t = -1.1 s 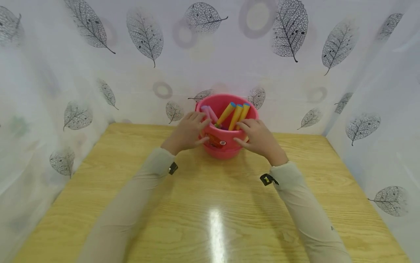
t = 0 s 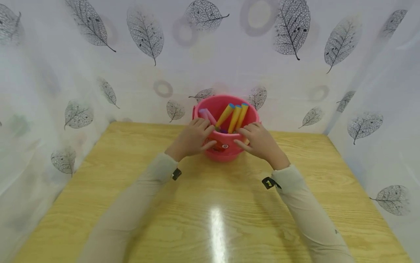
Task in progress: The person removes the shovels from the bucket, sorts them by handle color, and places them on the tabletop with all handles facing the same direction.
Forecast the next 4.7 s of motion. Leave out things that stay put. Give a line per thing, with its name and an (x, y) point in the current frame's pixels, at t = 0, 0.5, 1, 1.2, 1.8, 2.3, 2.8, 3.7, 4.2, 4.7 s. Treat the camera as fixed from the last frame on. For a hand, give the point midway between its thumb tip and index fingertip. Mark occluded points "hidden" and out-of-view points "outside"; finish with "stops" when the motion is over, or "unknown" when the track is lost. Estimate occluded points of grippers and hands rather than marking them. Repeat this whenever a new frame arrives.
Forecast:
pink plastic bucket: (226, 129) (227, 134) (227, 141) (227, 142) (228, 146) (228, 146) (226, 151) (230, 152) stops
left hand: (215, 137) (216, 143) (217, 153) (218, 155) (213, 152) (198, 122) (193, 131) (205, 135) (205, 139) (204, 139)
right hand: (236, 138) (239, 147) (241, 153) (243, 149) (255, 124) (257, 126) (253, 128) (257, 129) stops

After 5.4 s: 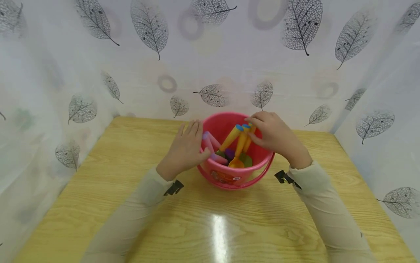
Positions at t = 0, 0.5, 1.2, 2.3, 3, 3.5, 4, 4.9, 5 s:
green shovel with yellow handle: (225, 145) (225, 145) (223, 148) (223, 147) (235, 134) (242, 127) (250, 121) (258, 117) (258, 116)
right hand: (247, 128) (230, 137) (229, 144) (228, 142) (243, 126) (255, 120) (267, 114) (272, 115) (273, 115)

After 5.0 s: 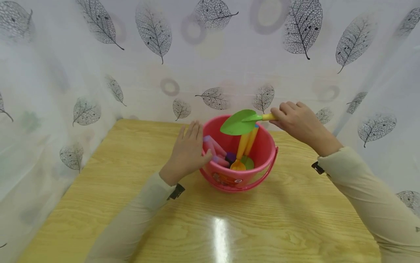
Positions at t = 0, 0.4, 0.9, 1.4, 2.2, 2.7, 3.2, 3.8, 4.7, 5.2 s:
green shovel with yellow handle: (260, 118) (267, 115) (279, 113) (293, 116) (300, 128) (297, 136) (296, 140) (300, 142) (304, 149) (304, 149)
right hand: (274, 117) (279, 116) (292, 113) (304, 117) (308, 130) (304, 138) (304, 142) (307, 145) (312, 151) (314, 150)

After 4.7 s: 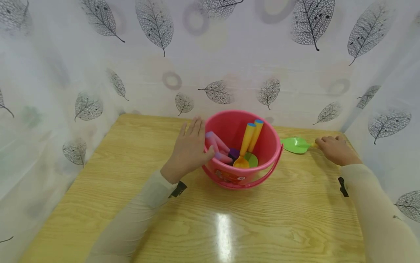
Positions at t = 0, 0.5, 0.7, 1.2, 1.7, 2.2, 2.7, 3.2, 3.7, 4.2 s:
green shovel with yellow handle: (311, 146) (311, 146) (310, 146) (309, 148) (309, 149) (310, 149) (300, 148) stops
right hand: (318, 148) (320, 147) (320, 148) (318, 150) (317, 150) (318, 150) (321, 145) (321, 138) (313, 124) (292, 117)

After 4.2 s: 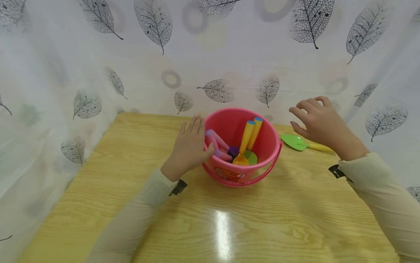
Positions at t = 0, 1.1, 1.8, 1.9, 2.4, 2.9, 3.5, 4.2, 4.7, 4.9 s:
right hand: (292, 115) (255, 126) (260, 129) (260, 129) (261, 132) (261, 132) (257, 130) (263, 139) (259, 140) (258, 139)

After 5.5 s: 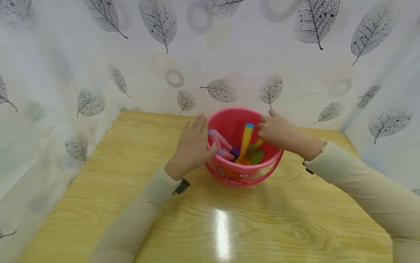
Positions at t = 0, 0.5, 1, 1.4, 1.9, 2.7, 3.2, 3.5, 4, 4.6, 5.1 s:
green shovel with yellow handle: (259, 143) (264, 129) (264, 126) (268, 122) (275, 114) (298, 112) (310, 125) (311, 136) (313, 150) (316, 159) (317, 163)
right hand: (266, 136) (275, 122) (276, 119) (282, 114) (288, 112) (307, 114) (319, 126) (318, 136) (319, 152) (322, 159) (322, 164)

